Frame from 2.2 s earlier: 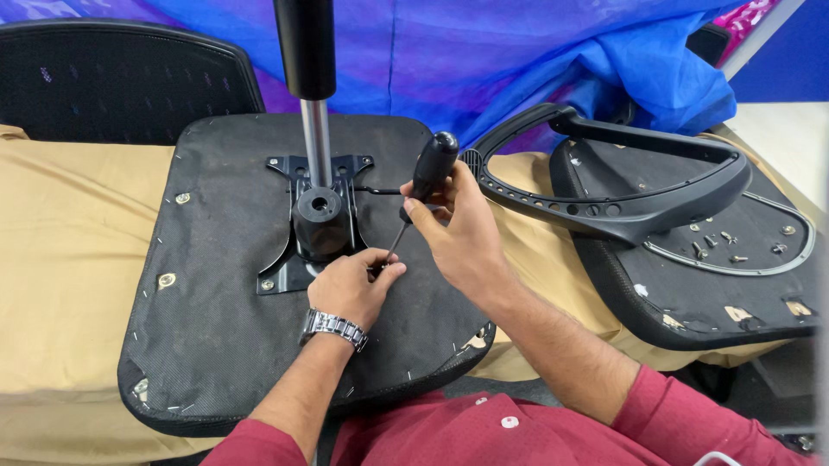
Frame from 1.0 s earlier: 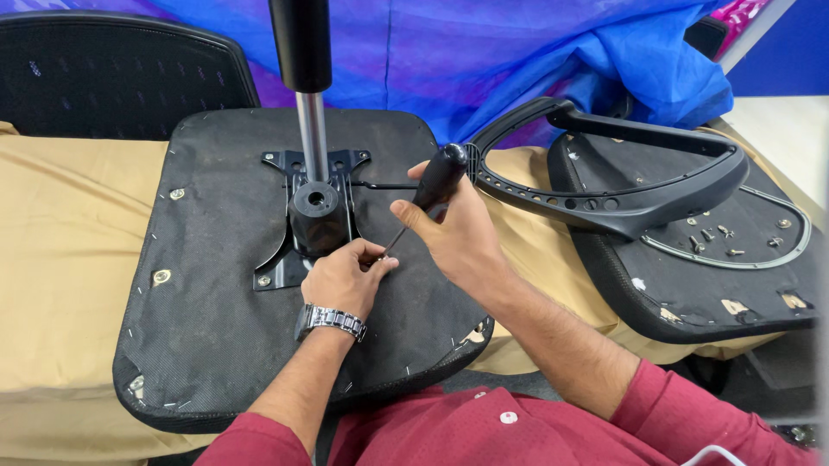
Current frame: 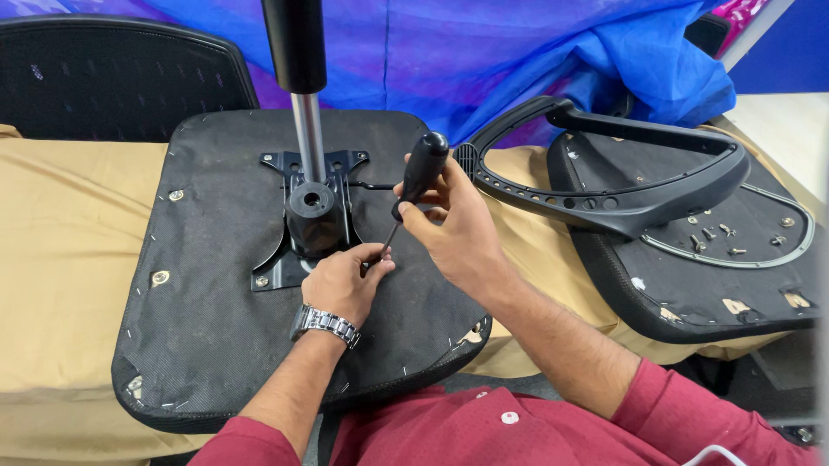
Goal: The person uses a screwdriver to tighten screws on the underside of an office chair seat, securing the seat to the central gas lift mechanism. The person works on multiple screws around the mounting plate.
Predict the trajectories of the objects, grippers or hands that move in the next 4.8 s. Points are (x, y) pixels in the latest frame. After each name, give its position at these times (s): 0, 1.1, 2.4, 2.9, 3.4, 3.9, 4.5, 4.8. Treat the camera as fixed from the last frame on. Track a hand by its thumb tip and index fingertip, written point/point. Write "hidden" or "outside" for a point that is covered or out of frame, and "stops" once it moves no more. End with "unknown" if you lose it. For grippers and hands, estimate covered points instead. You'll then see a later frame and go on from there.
black-handled screwdriver: (417, 181) (425, 197) (428, 187) (421, 187) (412, 190) (418, 188) (431, 185) (422, 189)
right hand: (400, 208)/(409, 159) (396, 218)/(409, 180) (399, 210)/(414, 170) (393, 215)/(405, 182) (392, 220)/(404, 177) (391, 214)/(415, 176) (408, 210)/(421, 160) (395, 223)/(409, 187)

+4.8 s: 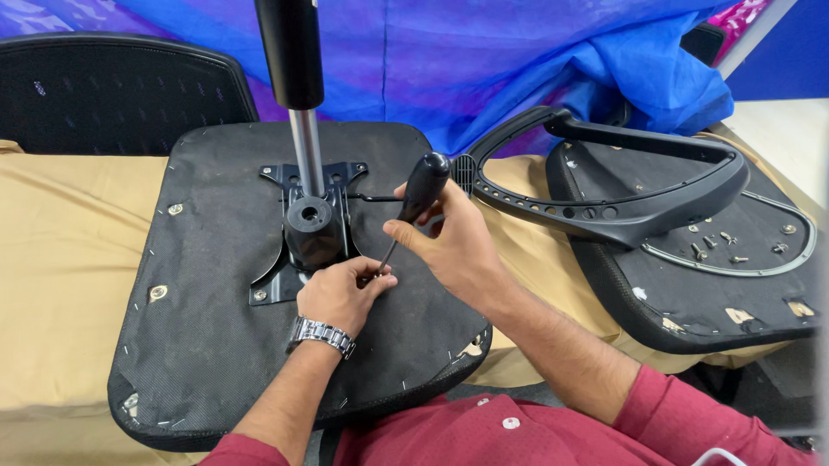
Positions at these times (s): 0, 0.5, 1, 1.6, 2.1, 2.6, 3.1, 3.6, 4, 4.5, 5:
right hand: (392, 232)/(405, 196) (396, 230)/(407, 196) (394, 228)/(405, 186) (402, 218)/(412, 167) (390, 227)/(406, 181) (393, 232)/(403, 195) (390, 233)/(401, 184) (396, 214)/(413, 164) (391, 221)/(407, 179) (400, 215)/(412, 167) (405, 217)/(411, 167)

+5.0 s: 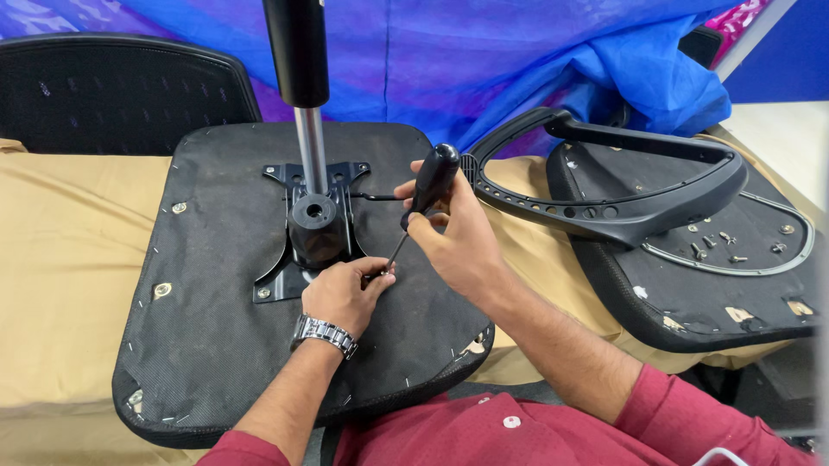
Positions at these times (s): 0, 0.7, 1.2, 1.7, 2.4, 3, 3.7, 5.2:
black-handled screwdriver: (429, 190) (415, 196) (420, 194) (432, 194) (414, 192) (426, 193) (419, 190) (468, 256)
left hand: (394, 274)/(390, 265) (394, 272)/(383, 267) (394, 275)/(387, 265) (397, 272)/(390, 265) (397, 273)/(389, 267) (397, 271)/(389, 263) (399, 278)/(390, 269) (410, 284)/(408, 273)
right hand: (408, 217)/(414, 167) (392, 226)/(405, 176) (402, 217)/(408, 173) (405, 217)/(413, 181) (390, 224)/(401, 175) (400, 221)/(409, 179) (402, 223)/(408, 173) (433, 262)/(432, 259)

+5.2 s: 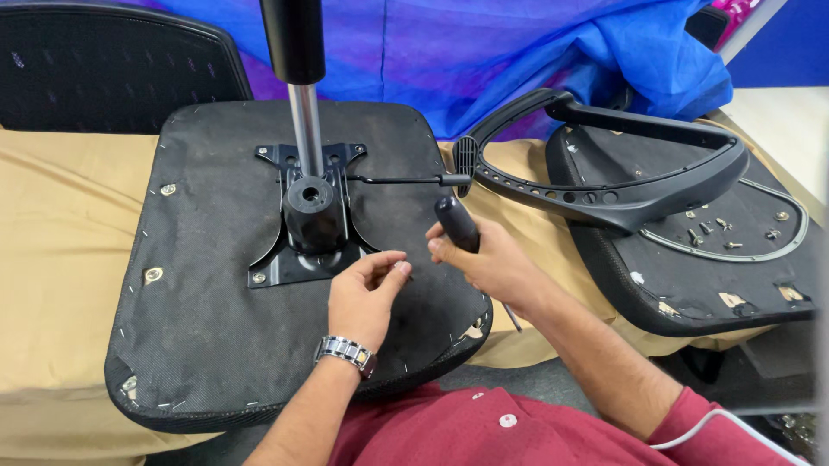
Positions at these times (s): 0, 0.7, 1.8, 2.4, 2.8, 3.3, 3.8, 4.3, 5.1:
black-handled screwdriver: (466, 241) (515, 276) (694, 324) (759, 290) (760, 272) (745, 268) (755, 271) (748, 291) (684, 363)
silver screw: (400, 264) (476, 269) (661, 312) (729, 275) (734, 257) (725, 265) (732, 261) (748, 265) (748, 265)
left hand: (406, 268)/(404, 257) (475, 274)/(469, 262) (641, 314)/(634, 306) (707, 283)/(695, 272) (711, 271)/(699, 265) (700, 267)/(690, 263) (702, 271)/(693, 269) (696, 284)/(688, 281) (626, 385)/(614, 371)
right hand: (430, 246)/(430, 243) (485, 278)/(483, 279) (663, 320)/(654, 317) (732, 285)/(716, 283) (739, 269)/(725, 270) (729, 268)/(711, 267) (737, 273)/(718, 266) (726, 291)/(709, 283) (661, 373)/(638, 355)

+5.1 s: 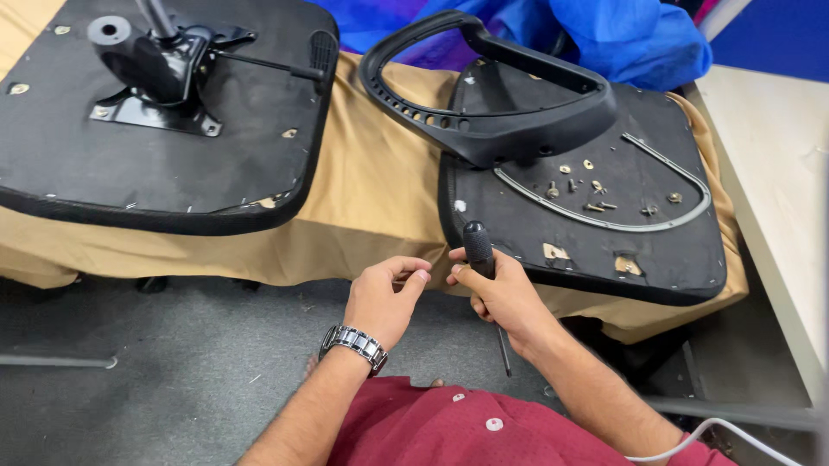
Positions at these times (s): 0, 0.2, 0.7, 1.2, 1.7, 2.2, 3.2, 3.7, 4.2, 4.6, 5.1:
black-handled screwdriver: (483, 267) (447, 267) (340, 253) (277, 244) (241, 235) (249, 262) (12, 112) outside outside outside outside
left hand: (423, 273)/(425, 266) (388, 278)/(392, 271) (266, 269)/(278, 262) (179, 232)/(193, 226) outside outside/(4, 159) outside outside outside outside outside
right hand: (456, 269)/(452, 257) (418, 273)/(415, 260) (307, 260)/(314, 245) (243, 251)/(256, 257) (213, 234)/(221, 242) (228, 247)/(244, 252) outside/(24, 121) outside outside outside outside

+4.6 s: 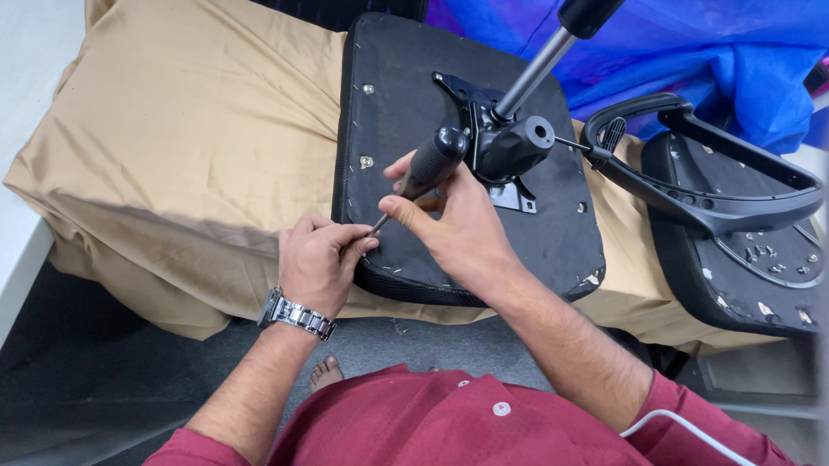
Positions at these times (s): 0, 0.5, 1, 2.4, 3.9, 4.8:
black-handled screwdriver: (422, 175) (400, 166) (399, 163) (418, 176) (431, 183) (422, 180)
left hand: (375, 243)/(369, 233) (370, 244)/(355, 236) (367, 244)/(361, 230) (374, 233)/(372, 219) (381, 233)/(384, 226) (375, 236)/(369, 231)
right hand: (385, 207)/(399, 176) (378, 203)/(377, 148) (368, 207)/(383, 159) (377, 209)/(398, 160) (386, 204)/(410, 140) (370, 207)/(401, 159)

